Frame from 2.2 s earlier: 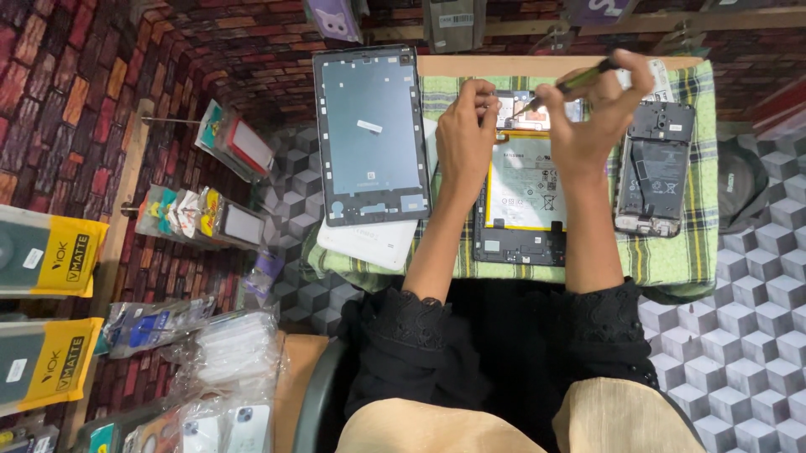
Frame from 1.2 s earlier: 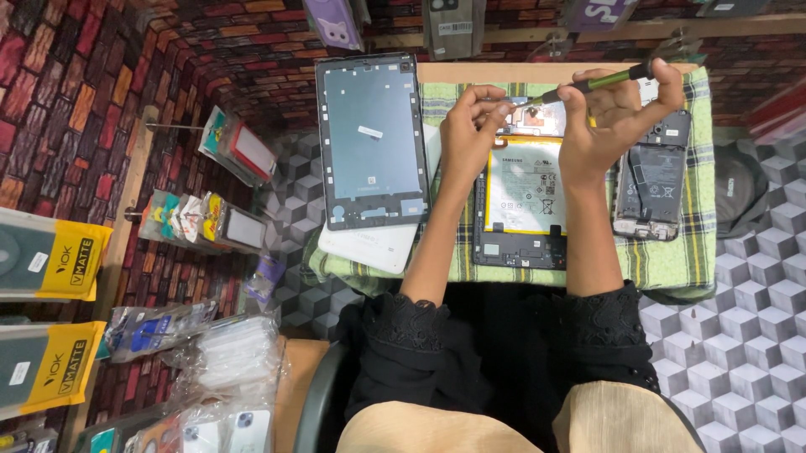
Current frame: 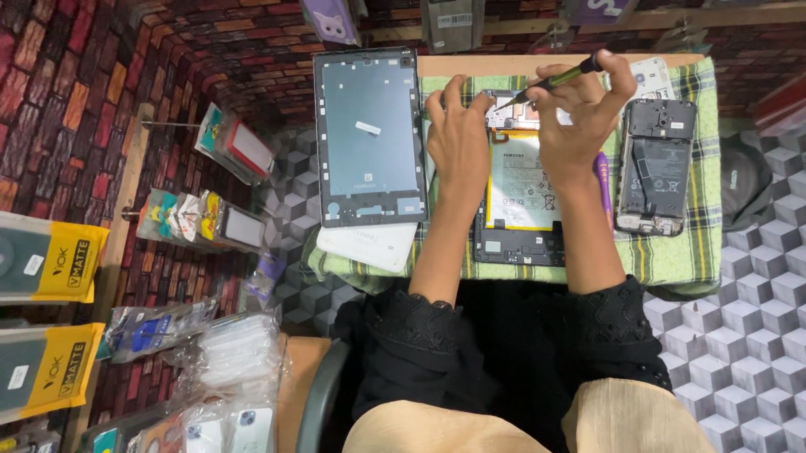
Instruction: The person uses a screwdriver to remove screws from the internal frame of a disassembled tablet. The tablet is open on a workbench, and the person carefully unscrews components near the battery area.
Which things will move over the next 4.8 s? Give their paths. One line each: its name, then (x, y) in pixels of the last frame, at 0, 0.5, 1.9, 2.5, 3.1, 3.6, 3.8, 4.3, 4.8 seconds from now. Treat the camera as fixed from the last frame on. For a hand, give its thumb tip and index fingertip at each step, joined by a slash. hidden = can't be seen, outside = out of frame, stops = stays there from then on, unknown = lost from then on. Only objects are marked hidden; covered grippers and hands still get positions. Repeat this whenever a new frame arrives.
green and black screwdriver: (548, 83) (525, 82) (497, 76) (503, 75) (510, 78) (508, 76) (512, 76) (505, 79) (511, 74)
right hand: (537, 83)/(597, 58) (511, 84)/(559, 57) (496, 87)/(516, 48) (494, 83)/(530, 38) (496, 82)/(541, 42) (510, 87)/(538, 48) (498, 83)/(543, 41) (492, 85)/(533, 43) (507, 88)/(544, 55)

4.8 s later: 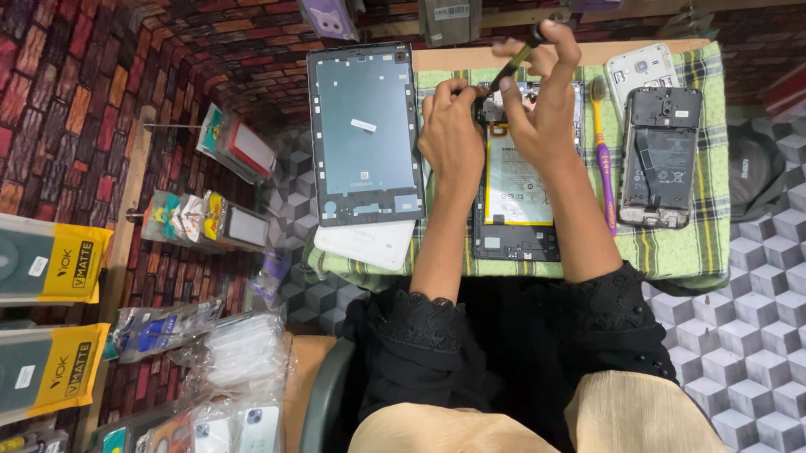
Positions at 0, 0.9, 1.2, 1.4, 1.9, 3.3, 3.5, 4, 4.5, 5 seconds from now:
green and black screwdriver: (511, 67) (499, 73) (512, 70) (515, 64) (513, 69) (561, 52) (584, 50) (574, 51) (558, 53) (550, 56)
left hand: (466, 123)/(480, 92) (464, 119)/(468, 65) (471, 121)/(468, 72) (471, 118)/(477, 82) (474, 122)/(479, 88) (487, 112)/(489, 88) (487, 110)/(490, 87) (471, 105)/(478, 80) (474, 103)/(477, 83) (478, 107)/(480, 84)
right hand: (508, 80)/(545, 46) (488, 83)/(521, 43) (500, 72)/(540, 34) (513, 74)/(548, 41) (499, 80)/(541, 47) (549, 56)/(620, 32) (573, 49)/(656, 26) (558, 46)/(623, 21) (542, 60)/(588, 27) (535, 63)/(580, 29)

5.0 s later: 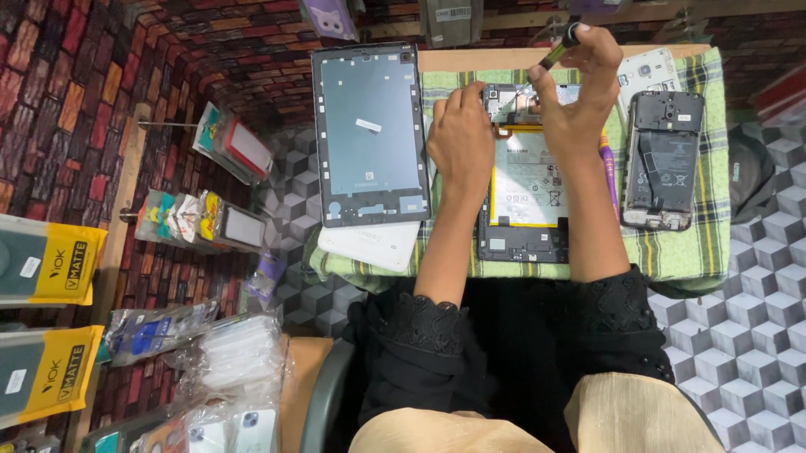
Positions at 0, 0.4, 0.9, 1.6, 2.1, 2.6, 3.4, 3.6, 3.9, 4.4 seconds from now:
right hand: (535, 66)/(581, 32) (551, 62)/(590, 30) (564, 65)/(602, 27) (548, 68)/(595, 32) (553, 64)/(592, 31) (549, 60)/(604, 35) (539, 61)/(581, 27) (561, 67)/(594, 28) (556, 63)/(589, 26) (540, 71)/(581, 41)

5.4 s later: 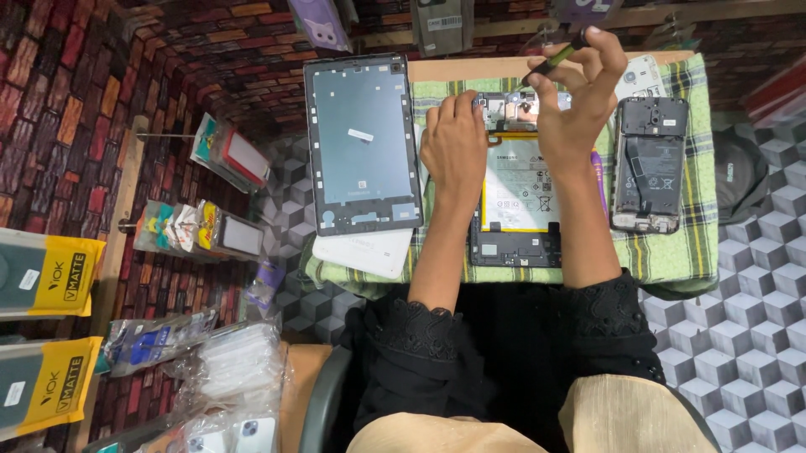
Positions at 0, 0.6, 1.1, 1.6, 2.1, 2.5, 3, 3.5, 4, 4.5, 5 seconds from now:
green and black screwdriver: (552, 63) (559, 64) (543, 65) (536, 67) (542, 64) (552, 63) (554, 69) (553, 69) (553, 70) (547, 69) (558, 66)
left hand: (479, 109)/(471, 95) (471, 116)/(477, 100) (363, 153)/(361, 147) (446, 124)/(449, 119) (496, 111)/(494, 93) (501, 108)/(498, 92) (501, 109)/(498, 94) (499, 111)/(497, 94) (497, 110)/(496, 94) (498, 110)/(497, 94) (505, 111)/(506, 98)
right hand: (537, 71)/(586, 38) (544, 65)/(600, 29) (535, 71)/(573, 33) (525, 77)/(561, 38) (530, 79)/(571, 42) (546, 72)/(583, 37) (558, 81)/(586, 36) (550, 73)/(583, 42) (555, 81)/(586, 37) (545, 80)/(581, 44) (542, 75)/(608, 37)

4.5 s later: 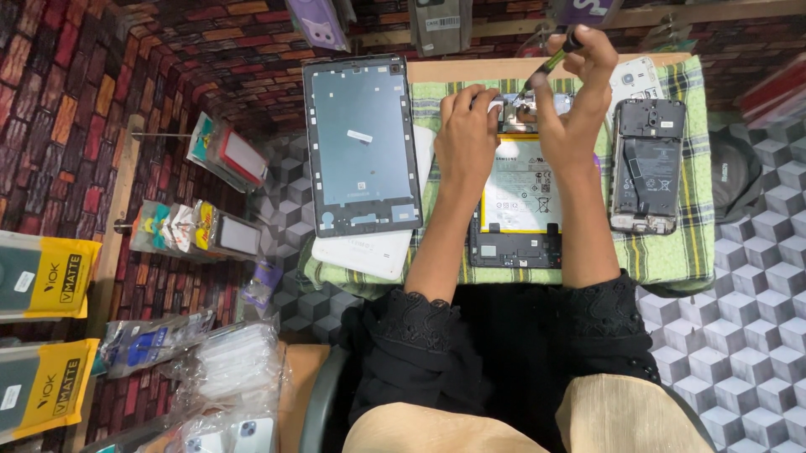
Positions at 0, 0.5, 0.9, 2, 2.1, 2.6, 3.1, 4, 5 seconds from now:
green and black screwdriver: (545, 69) (556, 67) (564, 65) (554, 100) (556, 99) (554, 101) (562, 103) (564, 106) (574, 101)
left hand: (496, 110)/(495, 94) (502, 111)/(504, 98) (469, 128)/(469, 116) (498, 115)/(492, 95) (499, 115)/(494, 95) (503, 116)/(496, 96) (502, 116)/(495, 96) (500, 116)/(494, 97) (521, 128)/(520, 116)
right hand: (543, 80)/(579, 45) (540, 75)/(606, 37) (544, 72)/(613, 37) (543, 104)/(581, 69) (543, 106)/(582, 70) (547, 103)/(584, 68) (558, 107)/(591, 87) (566, 116)/(597, 86) (560, 107)/(629, 83)

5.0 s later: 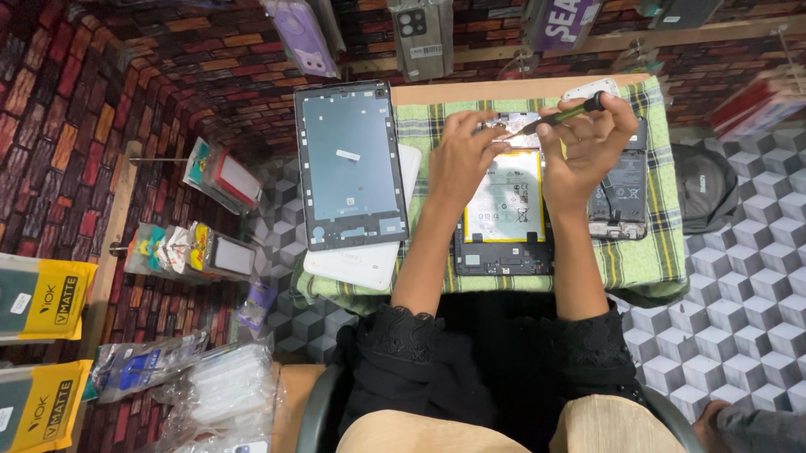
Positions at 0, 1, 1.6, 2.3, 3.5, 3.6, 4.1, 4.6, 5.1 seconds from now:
green and black screwdriver: (552, 120) (556, 119) (557, 115) (560, 119) (562, 115) (561, 119) (578, 117) (592, 107) (585, 99)
left hand: (505, 146)/(503, 135) (462, 143)/(456, 135) (485, 132)/(483, 121) (487, 132)/(485, 122) (486, 132)/(484, 123) (487, 133)/(484, 124) (505, 146)/(500, 126) (496, 133)/(493, 125) (371, 159)/(371, 150)
right hand: (540, 125)/(600, 102) (544, 124)/(581, 94) (547, 118)/(585, 93) (561, 121)/(594, 97) (556, 117)/(595, 89) (561, 118)/(596, 88) (575, 125)/(629, 97) (583, 114)/(640, 96) (580, 108)/(618, 83)

